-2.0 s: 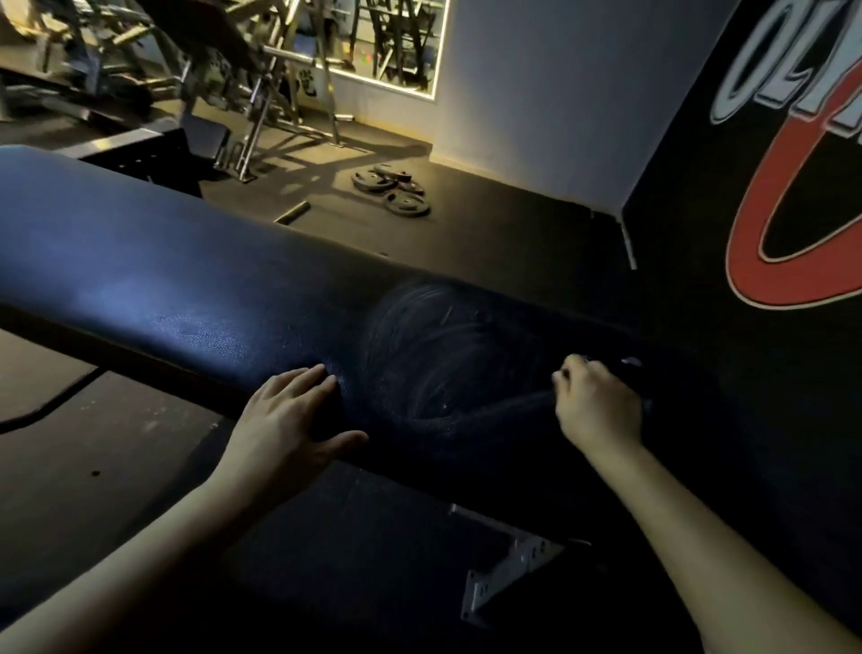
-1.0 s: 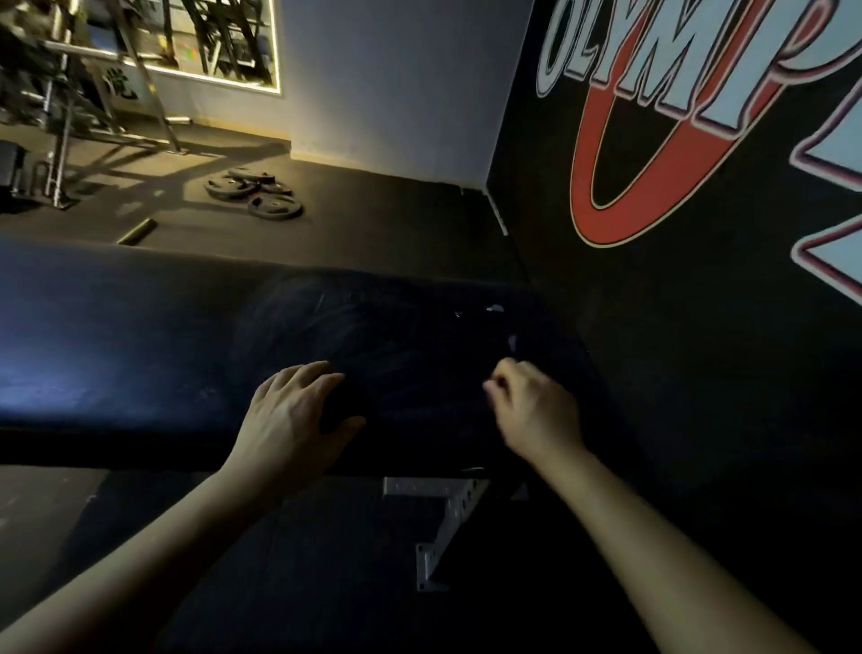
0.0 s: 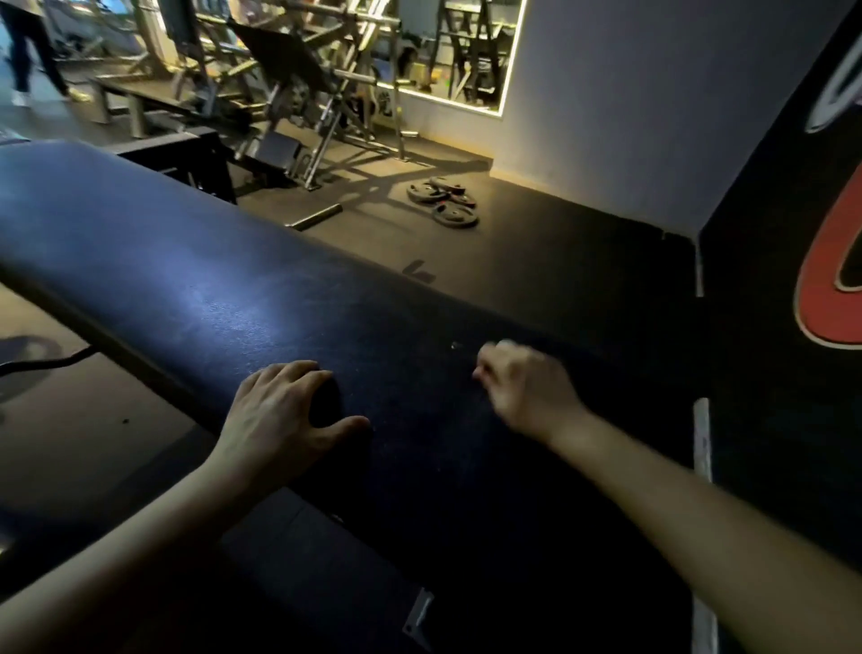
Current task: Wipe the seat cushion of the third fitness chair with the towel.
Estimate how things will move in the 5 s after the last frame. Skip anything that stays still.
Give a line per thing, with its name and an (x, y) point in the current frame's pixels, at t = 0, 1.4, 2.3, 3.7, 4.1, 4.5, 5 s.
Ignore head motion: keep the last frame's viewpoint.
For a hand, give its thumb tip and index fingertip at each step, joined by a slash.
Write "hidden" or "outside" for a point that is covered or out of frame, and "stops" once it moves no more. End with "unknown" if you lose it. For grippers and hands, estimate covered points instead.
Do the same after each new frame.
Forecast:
dark maroon towel: (481, 371) hidden hidden hidden hidden (282, 395) (248, 399)
left hand: (368, 421)/(334, 385) (369, 424)/(335, 374) (360, 426)/(331, 373) (248, 355)/(252, 333) (228, 343)/(253, 329) (237, 345)/(249, 332) (240, 351)/(249, 325)
right hand: (479, 369)/(486, 370) (473, 308)/(480, 308) (409, 388)/(414, 390) (434, 317)/(448, 323) (460, 382)/(470, 393) (284, 396)/(291, 399) (246, 396)/(258, 400)

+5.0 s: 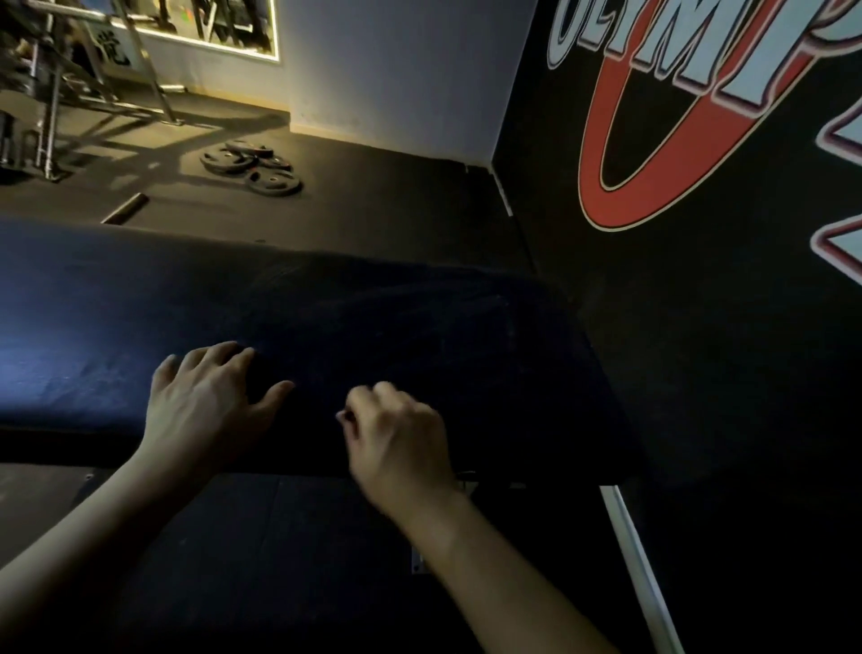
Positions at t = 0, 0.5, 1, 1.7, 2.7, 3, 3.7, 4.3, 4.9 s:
dark maroon towel: (345, 417) (355, 339) (396, 367) (460, 411) (293, 348) (403, 264) (259, 328) (234, 346) (232, 318)
left hand: (293, 379)/(255, 354) (304, 377)/(258, 370) (312, 368)/(254, 366) (332, 367)/(260, 378) (308, 394)/(253, 349) (266, 427)/(218, 389) (237, 405)/(194, 373) (175, 443)/(140, 423) (160, 395)/(136, 383)
right hand: (343, 415)/(353, 414) (359, 340)/(370, 339) (418, 283)/(426, 284) (458, 409)/(468, 415) (289, 346)/(300, 345) (399, 263)/(408, 265) (238, 282)/(237, 297) (212, 385)/(207, 334) (229, 313)/(223, 302)

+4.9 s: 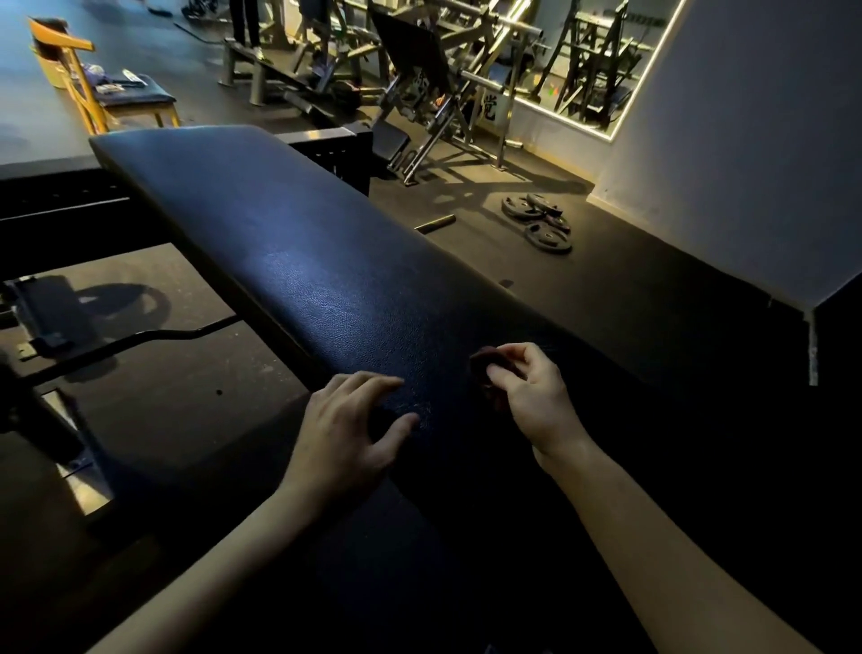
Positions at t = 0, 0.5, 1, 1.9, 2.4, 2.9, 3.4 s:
dark maroon towel: (490, 373) (433, 408) (487, 400) (493, 281) (533, 324) (643, 424) (645, 421)
left hand: (414, 414)/(402, 387) (408, 401)/(388, 399) (466, 423)/(491, 390) (489, 300)/(482, 275) (527, 320)/(543, 314) (625, 454)/(642, 448) (638, 448)/(652, 439)
right hand: (492, 369)/(492, 355) (447, 406)/(449, 373) (560, 425)/(557, 402) (623, 446)/(624, 417) (624, 446)/(625, 416) (661, 462)/(656, 429) (708, 509)/(697, 476)

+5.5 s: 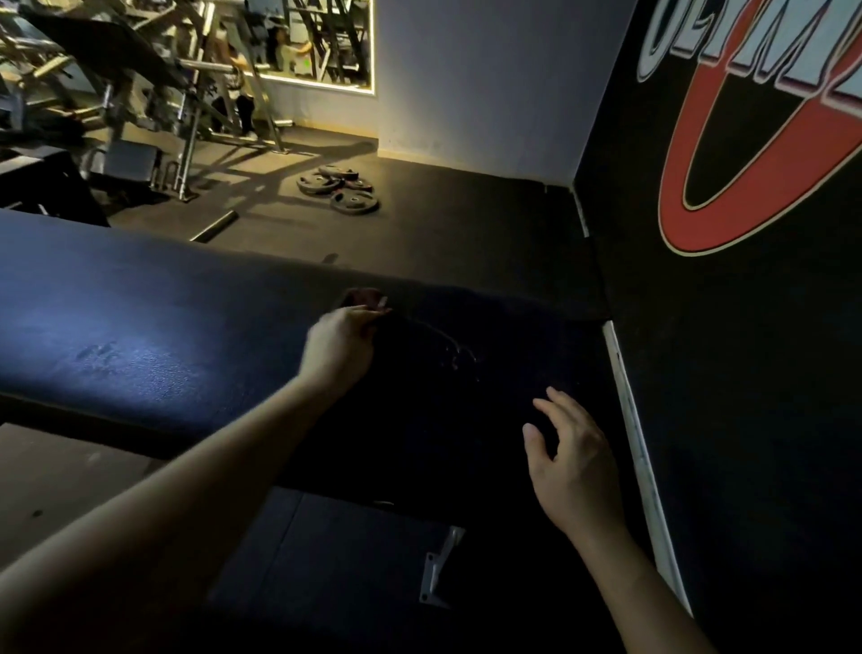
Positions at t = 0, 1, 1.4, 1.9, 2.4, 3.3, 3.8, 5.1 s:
dark maroon towel: (364, 302) (467, 287) (573, 399) (562, 393) (470, 401) (494, 401) (432, 431) (134, 514)
left hand: (389, 337)/(398, 322) (467, 315)/(483, 302) (550, 419)/(577, 413) (535, 418)/(566, 410) (451, 413)/(471, 380) (489, 414)/(495, 382) (421, 438)/(440, 422) unknown
right hand: (526, 426)/(532, 402) (547, 421)/(560, 396) (606, 444)/(611, 419) (611, 463)/(612, 440) (596, 462)/(591, 450) (566, 482)/(567, 469) (566, 484)/(567, 472) (183, 480)/(168, 477)

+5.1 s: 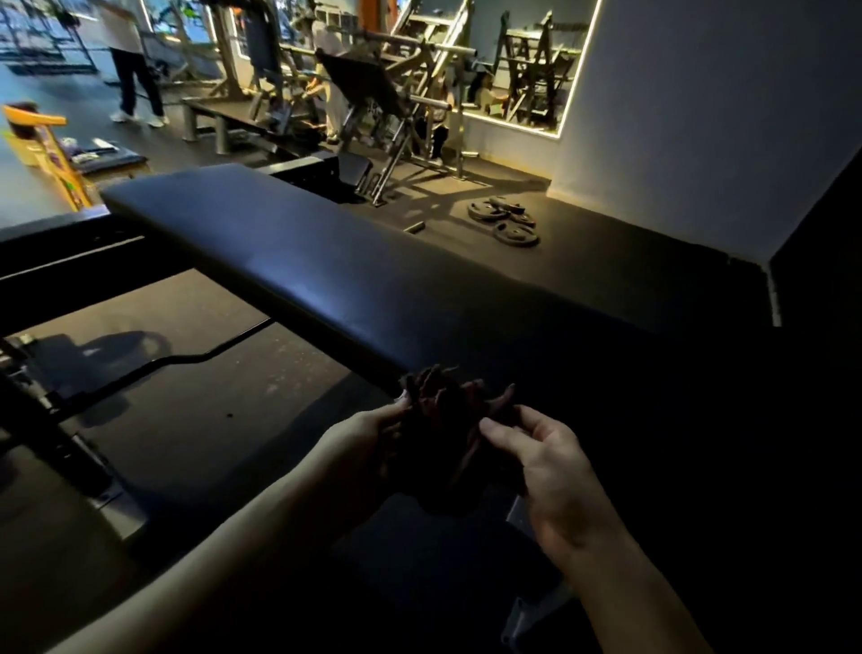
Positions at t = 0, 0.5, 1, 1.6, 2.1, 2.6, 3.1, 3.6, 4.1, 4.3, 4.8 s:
dark maroon towel: (444, 434) (242, 379) (187, 358) (159, 388) (130, 387) (104, 327) (142, 284) (139, 272) (77, 246) (68, 249) (64, 253)
right hand: (484, 422)/(469, 417) (300, 353)/(287, 350) (221, 311)/(207, 300) (206, 360)/(205, 362) (167, 344)/(163, 333) (147, 315)/(141, 308) (151, 263)/(137, 268) (152, 254)/(144, 251) (91, 228)/(107, 235) (82, 237)/(95, 228) (70, 248)/(63, 242)

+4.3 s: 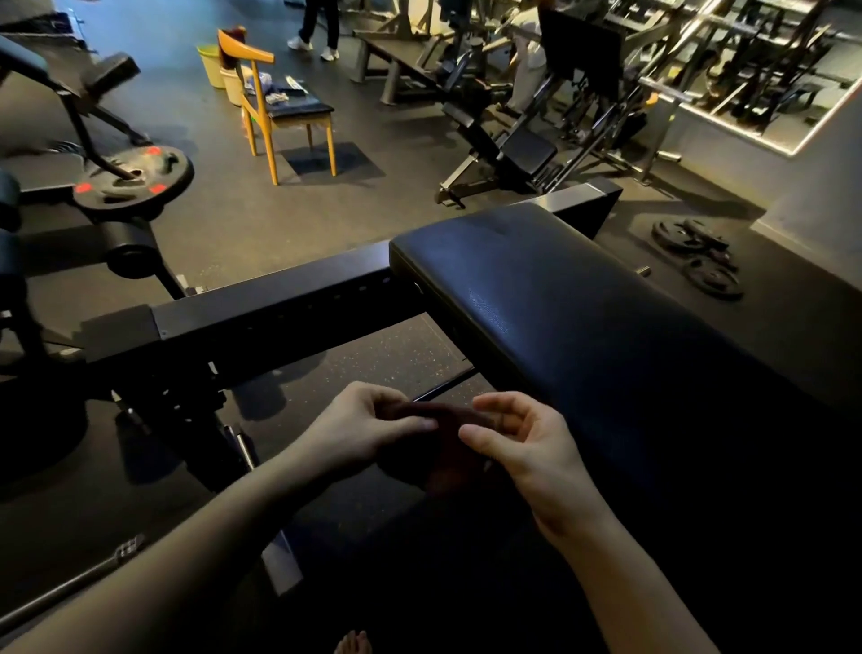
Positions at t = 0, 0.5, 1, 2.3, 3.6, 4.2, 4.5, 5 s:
dark maroon towel: (434, 445) (401, 416) (420, 374) (423, 303) (438, 331) (404, 283) (442, 337) (435, 324)
left hand: (441, 422)/(427, 427) (409, 394)/(421, 409) (413, 353)/(409, 355) (422, 292)/(416, 285) (441, 319)/(434, 310) (401, 273)/(397, 267) (456, 333)/(454, 324) (440, 319)/(437, 310)
right hand: (461, 431)/(472, 404) (422, 423)/(404, 398) (419, 376)/(429, 379) (454, 302)/(458, 280) (454, 303)/(455, 278) (452, 300)/(455, 279) (453, 301)/(455, 278) (459, 295)/(455, 278)

